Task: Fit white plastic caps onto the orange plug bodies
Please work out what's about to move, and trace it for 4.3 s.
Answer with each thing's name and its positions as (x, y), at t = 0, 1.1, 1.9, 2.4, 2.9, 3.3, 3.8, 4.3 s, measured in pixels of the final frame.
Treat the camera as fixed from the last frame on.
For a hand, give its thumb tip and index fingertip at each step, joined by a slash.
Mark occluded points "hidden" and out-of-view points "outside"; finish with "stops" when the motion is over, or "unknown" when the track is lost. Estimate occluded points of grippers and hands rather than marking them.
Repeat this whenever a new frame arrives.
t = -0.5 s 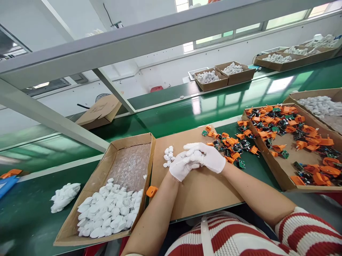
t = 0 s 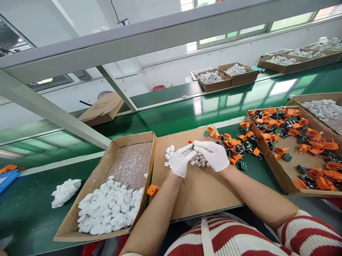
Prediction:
orange plug body: (191, 143) (190, 145) (193, 146) (195, 146) (194, 142) (188, 137) (186, 130) (184, 126)
white plastic cap: hidden hidden hidden (192, 150) (192, 150) (188, 145) (182, 136) (177, 128)
left hand: (198, 153)/(195, 146) (194, 149)/(194, 145) (192, 148)/(194, 150) (190, 148)/(194, 149) (191, 147)/(193, 145) (187, 144)/(187, 142) (185, 134)/(183, 130) (188, 146)/(185, 140)
right hand: (196, 148)/(193, 142) (197, 150)/(191, 141) (194, 152)/(189, 142) (193, 164)/(194, 136) (188, 162)/(196, 136) (197, 145)/(200, 131) (199, 153)/(199, 155) (200, 146)/(194, 142)

